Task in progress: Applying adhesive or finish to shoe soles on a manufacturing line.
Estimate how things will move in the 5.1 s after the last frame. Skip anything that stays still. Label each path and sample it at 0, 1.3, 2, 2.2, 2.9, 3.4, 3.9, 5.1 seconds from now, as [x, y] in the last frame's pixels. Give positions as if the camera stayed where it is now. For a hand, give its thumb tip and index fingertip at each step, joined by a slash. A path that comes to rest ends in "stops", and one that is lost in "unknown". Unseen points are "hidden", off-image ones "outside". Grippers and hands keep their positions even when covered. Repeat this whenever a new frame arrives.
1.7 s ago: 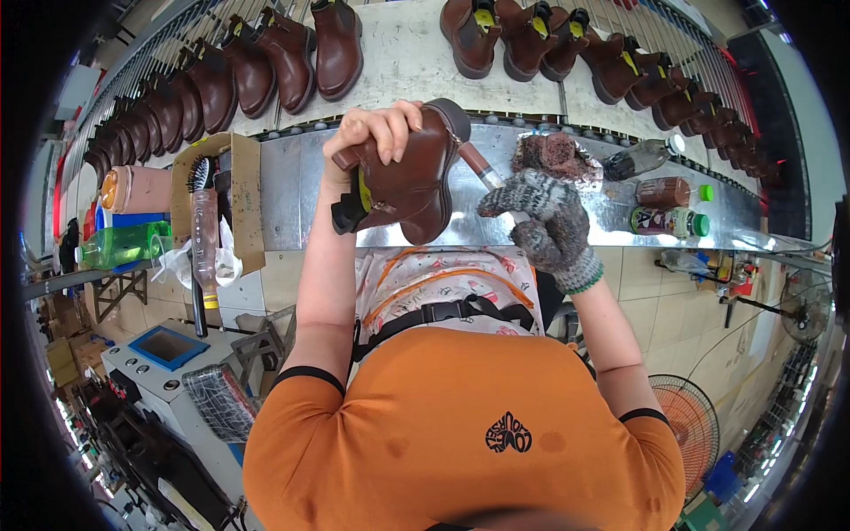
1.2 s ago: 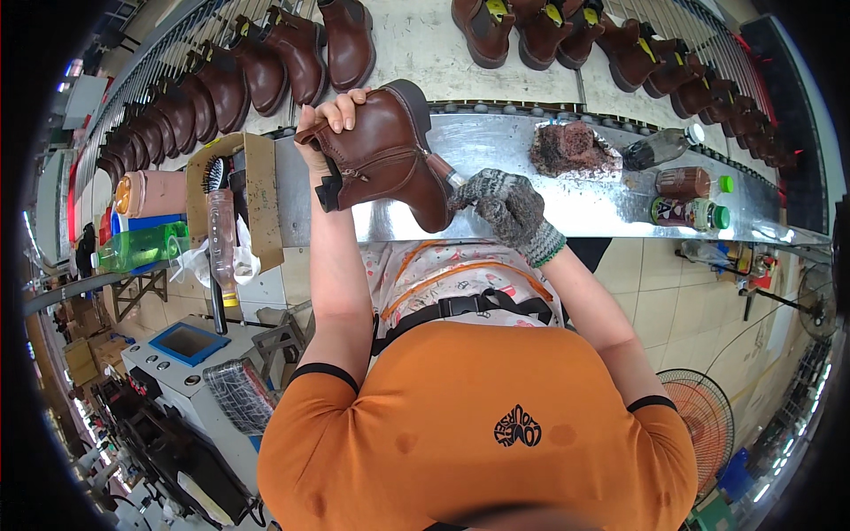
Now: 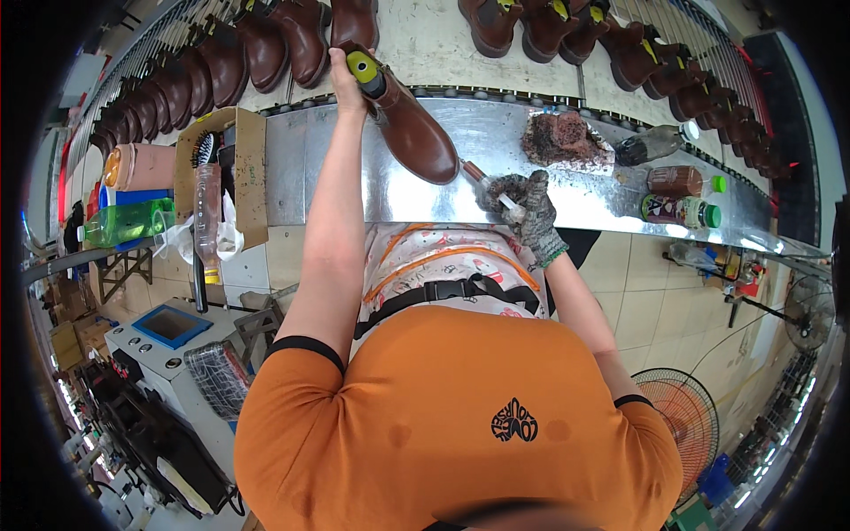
brown leather ankle boot: [405, 126] [437, 170] [458, 170] [466, 163] [453, 79] [458, 18] [468, 18] [468, 18]
brown leather ankle boot: [355, 23] [355, 23] [355, 23] [355, 23] [355, 23] [355, 23] [359, 2] [406, 145]
syringe applicator with brown liquid: [489, 186] [513, 185] [532, 234] [541, 236] [576, 195] [556, 201] stops
left hand: [322, 51]/[364, 49] [413, 205]/[382, 180] [460, 206]/[451, 193] [464, 186]/[460, 183] [440, 74]/[443, 78] outside [395, 19]/[357, 20] [417, 60]/[430, 108]
right hand: [540, 172]/[495, 191] [535, 179]/[510, 188] [539, 261]/[535, 252] [550, 268]/[543, 260] [568, 223]/[583, 191] [549, 208]/[552, 193] [543, 211]/[557, 192] [548, 223]/[564, 194]

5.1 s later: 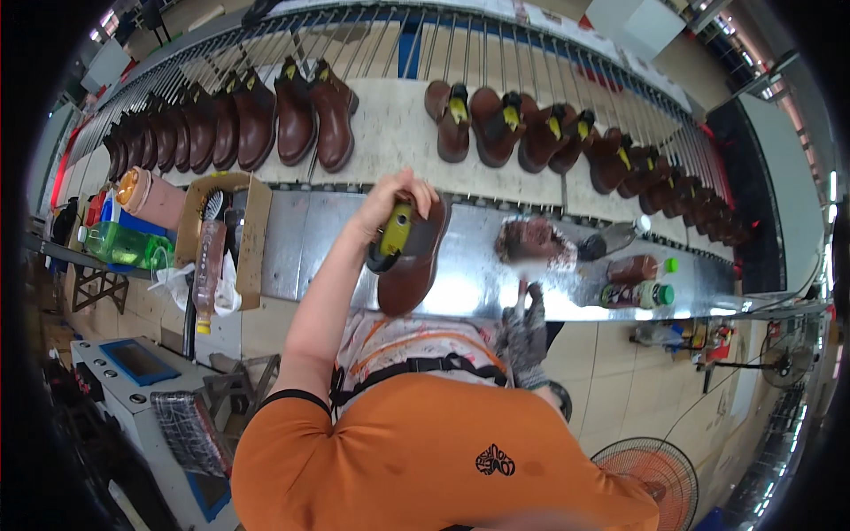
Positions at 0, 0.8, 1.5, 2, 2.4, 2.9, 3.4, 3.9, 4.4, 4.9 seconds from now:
brown leather ankle boot: [409, 252] [416, 259] [415, 259] [383, 232] [368, 226] [371, 225] [379, 226] [382, 226] [398, 251] [405, 266]
syringe applicator with brown liquid: [521, 297] [507, 264] [487, 259] [442, 255] [439, 272] [446, 285] [454, 288] [472, 285] [477, 271] [460, 262]
left hand: [410, 171]/[417, 214] [378, 260]/[388, 271] [378, 263]/[390, 272] [321, 189]/[343, 217] [306, 163]/[326, 182] [315, 150]/[330, 166] [315, 151]/[336, 160] [340, 172]/[327, 158] [375, 244]/[335, 231] [389, 302]/[363, 272]
right hand: [513, 317]/[528, 291] [520, 304]/[517, 279] [497, 315]/[492, 288] [458, 290]/[449, 285] [450, 295]/[444, 294] [458, 296]/[446, 297] [471, 287]/[451, 299] [479, 294]/[472, 291] [478, 280]/[474, 274] [467, 275]/[456, 249]

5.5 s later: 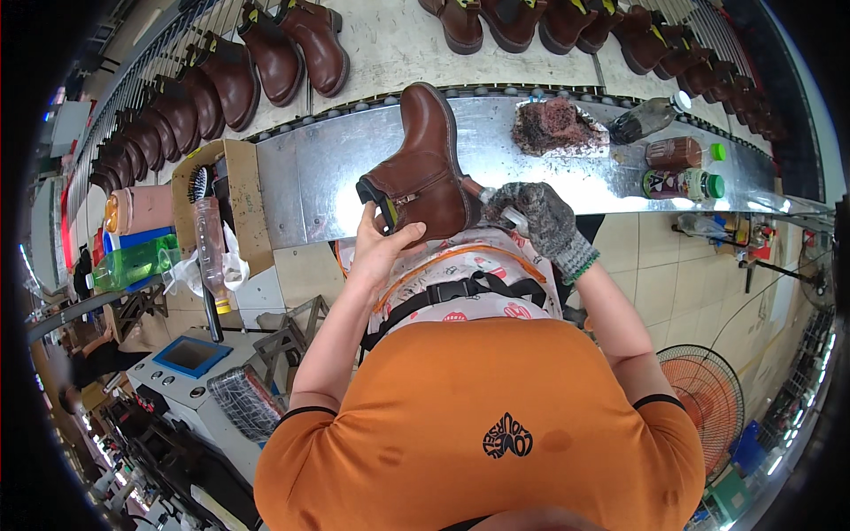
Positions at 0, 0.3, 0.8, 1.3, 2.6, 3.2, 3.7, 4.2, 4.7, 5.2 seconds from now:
brown leather ankle boot: [421, 173] [428, 166] [428, 159] [409, 185] [401, 174] [401, 174] [412, 186] [438, 169] [426, 162] [412, 4]
syringe applicator with brown liquid: [489, 199] [505, 216] [521, 228] [559, 170] [561, 173] [563, 171] [561, 190] [571, 172] [564, 177] [558, 186]
left hand: [422, 226]/[374, 201] [433, 213]/[390, 197] [414, 189]/[399, 181] [398, 238]/[389, 224] [502, 220]/[482, 203] [560, 124]/[545, 108] [384, 192]/[363, 196] [433, 179]/[387, 149] [392, 152]/[381, 130] outside
right hand: [508, 210]/[495, 201] [527, 238]/[515, 240] [542, 260]/[529, 247] [543, 189]/[562, 159] [541, 181]/[548, 172] [540, 182]/[543, 170] [536, 198]/[539, 193] [549, 179]/[552, 174] [544, 182]/[549, 177] [534, 193]/[543, 178]

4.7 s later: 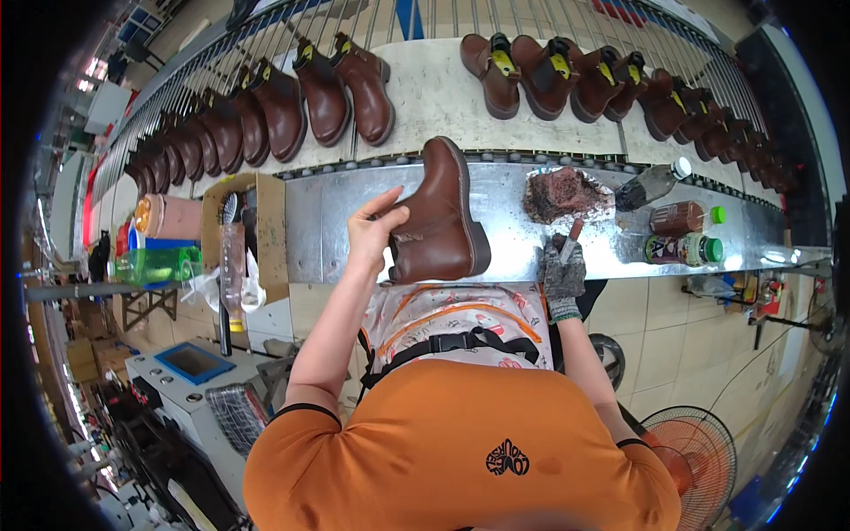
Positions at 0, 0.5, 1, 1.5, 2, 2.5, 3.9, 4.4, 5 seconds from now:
brown leather ankle boot: [438, 223] [439, 67] [466, 80] stops
brown leather ankle boot: [367, 92] [367, 92] [373, 88] [380, 92] [396, 204] [420, 218] [412, 222] stops
syringe applicator with brown liquid: [570, 242] [563, 250] [559, 255] [553, 251] [544, 241] [562, 261] [573, 225] [458, 162] [448, 167]
left hand: [408, 210]/[401, 188] [434, 54]/[429, 35] [371, 79]/[343, 81] [382, 87]/[363, 81] [409, 213]/[380, 184] [371, 160]/[374, 157] [361, 129]/[398, 164] [345, 144]/[390, 178] [345, 146]/[391, 179]
right hand: [550, 247]/[556, 242] [540, 256]/[550, 242] [539, 257]/[563, 234] [532, 253]/[546, 236] [532, 246]/[543, 234] [546, 275]/[557, 261] [575, 255]/[573, 243] [481, 185]/[469, 175] [473, 182]/[456, 173]

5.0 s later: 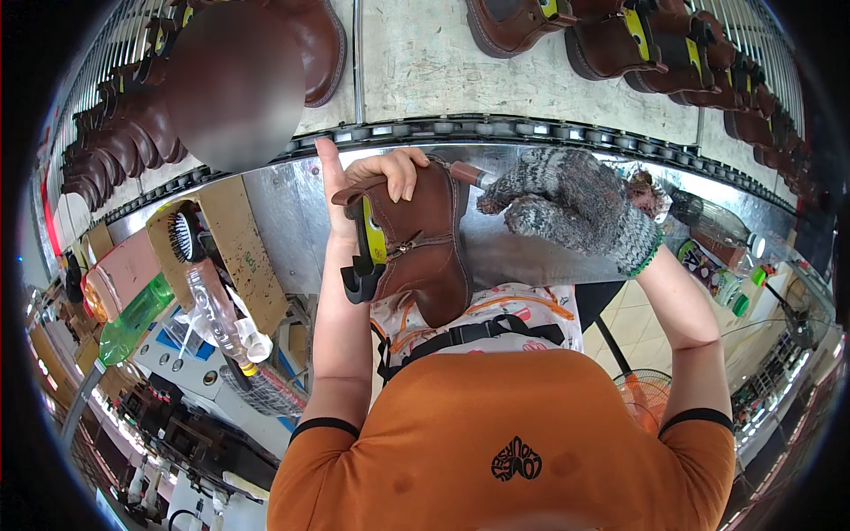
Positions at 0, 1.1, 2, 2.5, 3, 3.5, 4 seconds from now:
brown leather ankle boot: [414, 239] [413, 238] [406, 223] [394, 220] [393, 210] [421, 210] [421, 228]
syringe applicator with brown liquid: [478, 178] [484, 208] [473, 246] [464, 287] [494, 297] [526, 285] [541, 281]
left hand: [307, 145]/[392, 199] [306, 139]/[389, 190] [297, 121]/[367, 166] [278, 137]/[340, 162] [234, 184]/[308, 178] [278, 182]/[337, 139] [347, 225]/[304, 169]
right hand: [516, 212]/[491, 188] [502, 257]/[487, 242] [484, 289]/[476, 271] [487, 307]/[467, 277] [508, 323]/[502, 309] [576, 294]/[531, 281] [591, 277]/[542, 282]

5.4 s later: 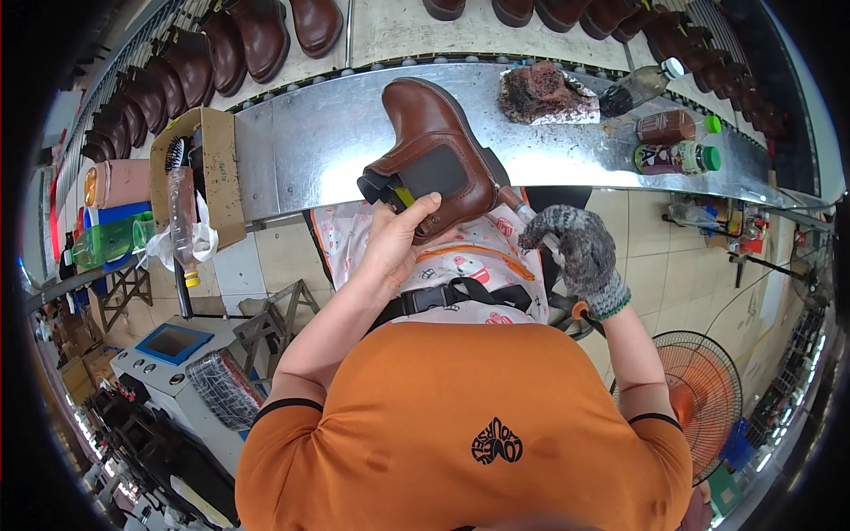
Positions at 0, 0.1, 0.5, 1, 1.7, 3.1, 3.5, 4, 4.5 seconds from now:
brown leather ankle boot: [436, 159] [439, 155] [440, 140] [399, 28] outside stops
brown leather ankle boot: [316, 24] [316, 24] [316, 24] [316, 24] [323, 2] [380, 124] [365, 103] [372, 108] [374, 110]
syringe applicator with brown liquid: [525, 214] [531, 215] [536, 210] [566, 147] [549, 165] [533, 161] [562, 128] [537, 117] [473, 87]
left hand: [437, 193]/[432, 184] [437, 186]/[436, 181] [421, 156]/[436, 160] [384, 40]/[388, 42] outside [375, 21]/[401, 53] [310, 51]/[337, 90] [323, 81]/[351, 113] [327, 89]/[356, 118]
right hand: [538, 241]/[534, 240] [548, 246]/[537, 244] [552, 256]/[546, 246] [557, 169]/[578, 140] [537, 173]/[541, 153] [521, 183]/[541, 146] [547, 166]/[561, 140] [547, 156]/[540, 145] [500, 157]/[485, 124]

